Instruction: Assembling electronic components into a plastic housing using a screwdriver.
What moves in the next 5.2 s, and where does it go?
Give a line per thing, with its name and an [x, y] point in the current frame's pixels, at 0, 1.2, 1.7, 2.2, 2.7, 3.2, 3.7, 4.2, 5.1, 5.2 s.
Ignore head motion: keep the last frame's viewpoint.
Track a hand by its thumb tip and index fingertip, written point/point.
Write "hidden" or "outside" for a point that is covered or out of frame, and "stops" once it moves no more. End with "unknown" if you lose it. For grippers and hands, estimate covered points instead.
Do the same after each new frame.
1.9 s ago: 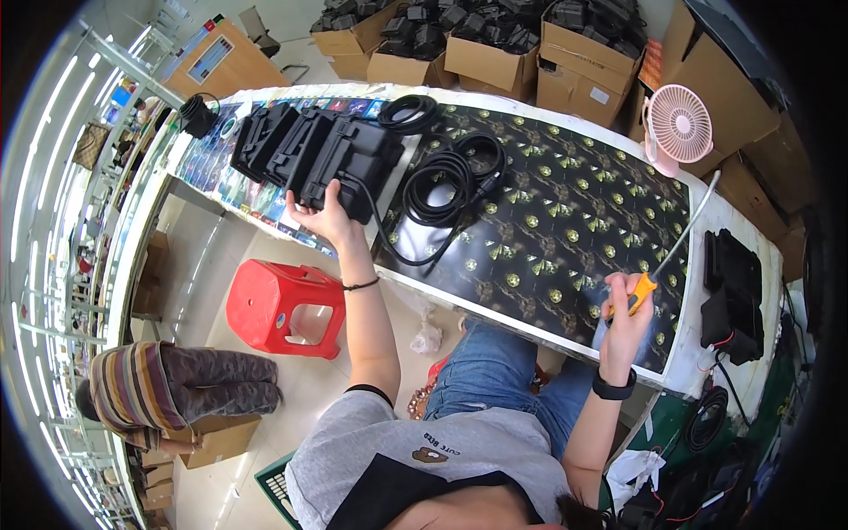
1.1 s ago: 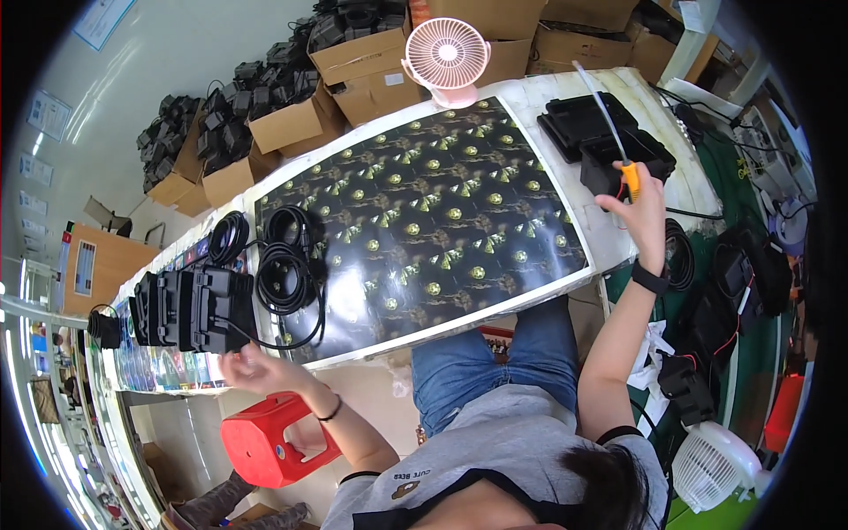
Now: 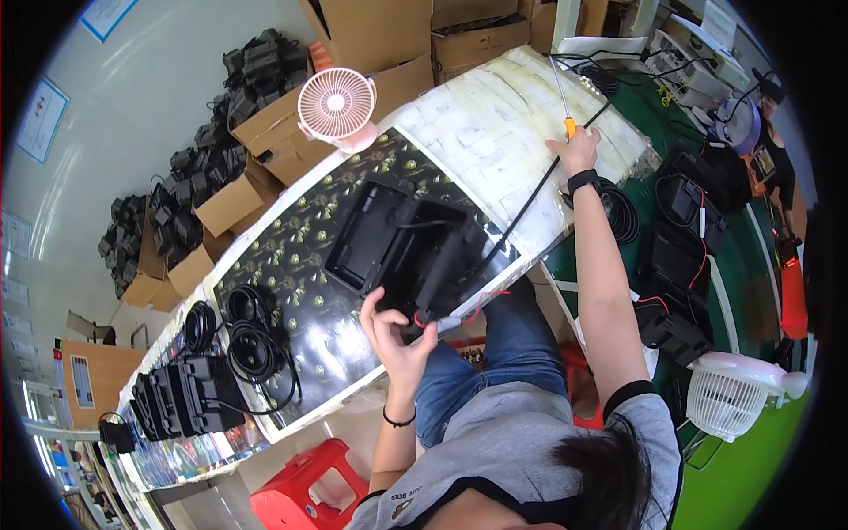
yellow-handled screwdriver: [570, 125] [432, 199] [429, 202] [450, 218] [456, 222] [459, 232] [475, 235] [470, 235] stops
black plastic housing with hinged lid: [408, 253] [374, 287] [359, 293] [365, 290] [361, 294] [363, 301] [358, 309] [350, 325] [351, 312] [350, 314]
coiled black cable: [599, 79] [527, 177] stops
left hand: [433, 320]/[405, 318] [350, 389]/[338, 353] [398, 383]/[401, 348] [375, 377]/[366, 363] [367, 346]/[379, 316] [435, 351]/[450, 312] [432, 348]/[402, 302] [378, 376]/[350, 368] [362, 338]/[332, 335] [362, 338]/[327, 335]
right hand: [561, 138]/[576, 132] [405, 217]/[415, 208] [398, 232]/[420, 220] [407, 237]/[434, 230] [410, 237]/[438, 235] [411, 246]/[441, 244] [426, 251]/[459, 251] [428, 256]/[455, 256] [421, 278]/[458, 266] [422, 279]/[458, 267]

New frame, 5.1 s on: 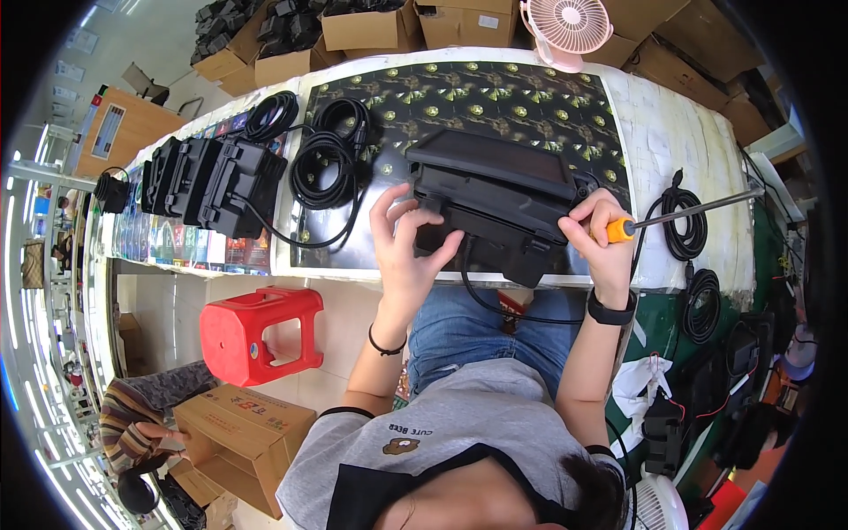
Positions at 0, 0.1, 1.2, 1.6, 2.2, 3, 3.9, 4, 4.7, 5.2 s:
yellow-handled screwdriver: [624, 229] [623, 231] [620, 239] [614, 233] [611, 232] [604, 232] [600, 239] [601, 239] [592, 244] [594, 232]
black plastic housing with hinged lid: [493, 208] [492, 209] [498, 216] [494, 218] [491, 216] [488, 216] [484, 223] [484, 223] stops
left hand: [454, 234]/[433, 211] [456, 234]/[430, 208] [457, 227]/[427, 190] [452, 228]/[432, 179] [442, 213]/[426, 180] [443, 210]/[427, 202] [433, 198]/[421, 182] [434, 195]/[422, 179] [457, 283]/[433, 213] [465, 280]/[451, 217]
right hand: [558, 224]/[598, 242] [558, 225]/[598, 244] [568, 229]/[595, 250] [563, 226]/[591, 245] [560, 225]/[587, 244] [558, 223]/[584, 242] [552, 226]/[577, 245] [552, 226]/[577, 245] [557, 231]/[565, 221] [546, 245]/[552, 210]

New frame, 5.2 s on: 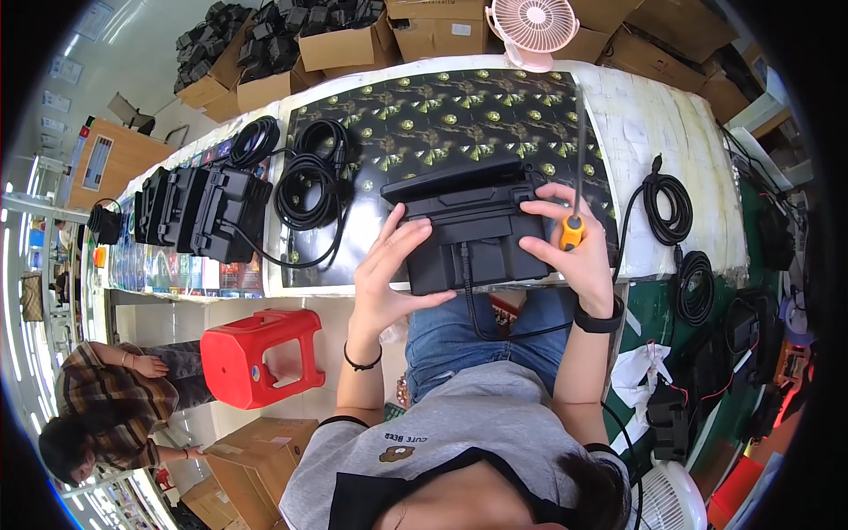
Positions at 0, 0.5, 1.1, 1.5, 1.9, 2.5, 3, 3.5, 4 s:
yellow-handled screwdriver: [574, 228] [515, 237] [510, 267] [523, 275] [580, 259] [531, 276] [524, 269] [512, 263] [510, 279]
black plastic housing with hinged lid: [469, 227] [458, 224] [460, 216] [464, 220] [445, 176] [441, 157] [434, 152] [429, 156] [431, 161]
left hand: [451, 287]/[430, 228] [453, 287]/[431, 228] [449, 277]/[441, 236] [449, 269]/[439, 221] [435, 220]/[426, 170] [437, 185]/[437, 153] [428, 144]/[422, 124] [409, 186]/[363, 153] [412, 196]/[367, 165]
right hand: [527, 246]/[530, 211] [510, 226]/[510, 197] [513, 260]/[513, 203] [508, 271]/[513, 218] [560, 251]/[558, 231] [530, 291]/[539, 244] [529, 282]/[531, 249] [520, 278]/[521, 244] [515, 281]/[494, 258]

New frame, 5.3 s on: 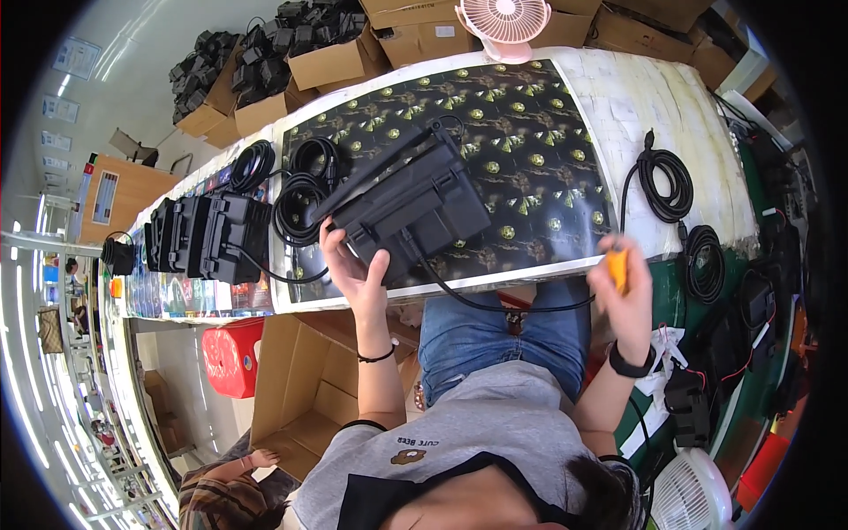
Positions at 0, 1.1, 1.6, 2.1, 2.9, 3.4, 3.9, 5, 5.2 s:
yellow-handled screwdriver: [617, 265] [601, 217] [586, 206] [596, 175] [680, 202] [465, 111] [464, 142] [446, 182] [446, 182]
black plastic housing with hinged lid: [407, 203] [469, 254] [488, 283] [517, 255] [314, 196] [277, 174] [267, 186] stops
coiled black cable: [665, 184] [665, 184] [665, 184] [665, 184] [663, 178] [416, 89] [362, 151] stops
black plastic housing with hinged lid: hidden [798, 241] [798, 241] hidden hidden hidden hidden [761, 215] [768, 229]
left hand: [388, 249]/[343, 226] [418, 306]/[370, 259] [464, 366]/[458, 377] [484, 338]/[468, 350] [324, 227]/[295, 246] [274, 194]/[249, 210] [314, 210]/[290, 207] [509, 237]/[505, 202] [510, 237]/[506, 201]
right hand: [585, 272]/[594, 242] [551, 216]/[583, 197] [555, 224]/[563, 189] [599, 200]/[587, 183] [663, 199]/[679, 187] [439, 125]/[465, 103] [454, 162]/[456, 136] [763, 229]/[768, 230] [771, 235]/[774, 242]

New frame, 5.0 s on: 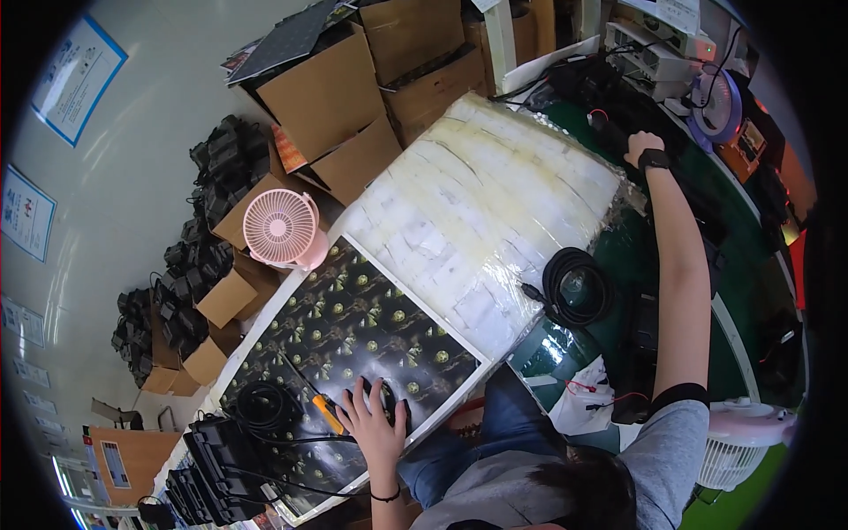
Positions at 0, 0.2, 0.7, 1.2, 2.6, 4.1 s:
black plastic housing with hinged lid: [623, 136] [638, 139] [565, 171] [504, 254] [514, 243] [514, 243]
black plastic housing with hinged lid: [583, 79] [583, 79] [583, 79] [583, 79] [602, 99] [650, 120]
right hand: [630, 151]/[636, 145] [641, 148]/[650, 147] [576, 187]/[579, 162] [488, 314]/[510, 302] [630, 101]/[635, 108] [685, 94]/[677, 86]

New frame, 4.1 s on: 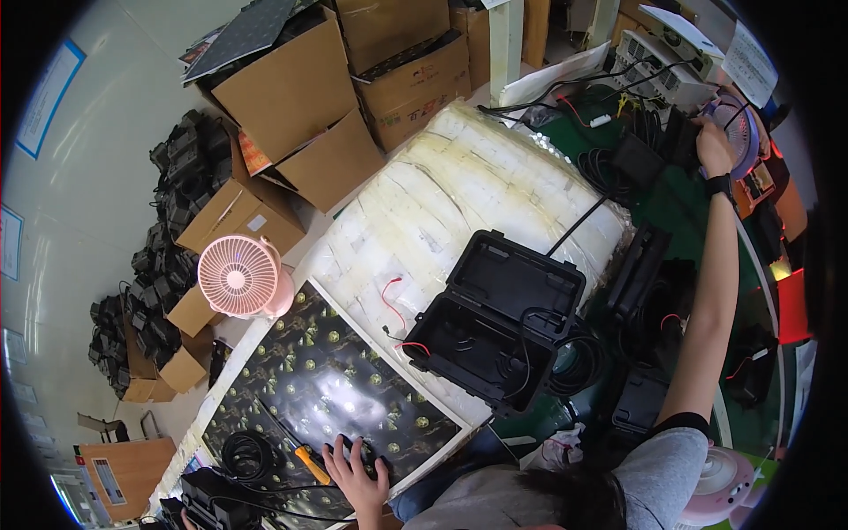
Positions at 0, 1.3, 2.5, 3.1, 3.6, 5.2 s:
yellow-handled screwdriver: [306, 458] [306, 458] [306, 458] [306, 458] [296, 468] [486, 369]
coiled black cable: [248, 456] [248, 456] [248, 456] [248, 456] [248, 456] [237, 483]
black plastic housing with hinged lid: [497, 322] [497, 322] [497, 322] [497, 322] [497, 322] [473, 336]
black plastic housing with hinged lid: [660, 148] [714, 212] hidden [584, 175] [485, 249] [485, 249]
right hand: [703, 129]/[695, 116] [745, 189]/[742, 184] [691, 78]/[676, 68] [572, 141]/[564, 132] [590, 120]/[589, 100] [485, 371]/[492, 354]

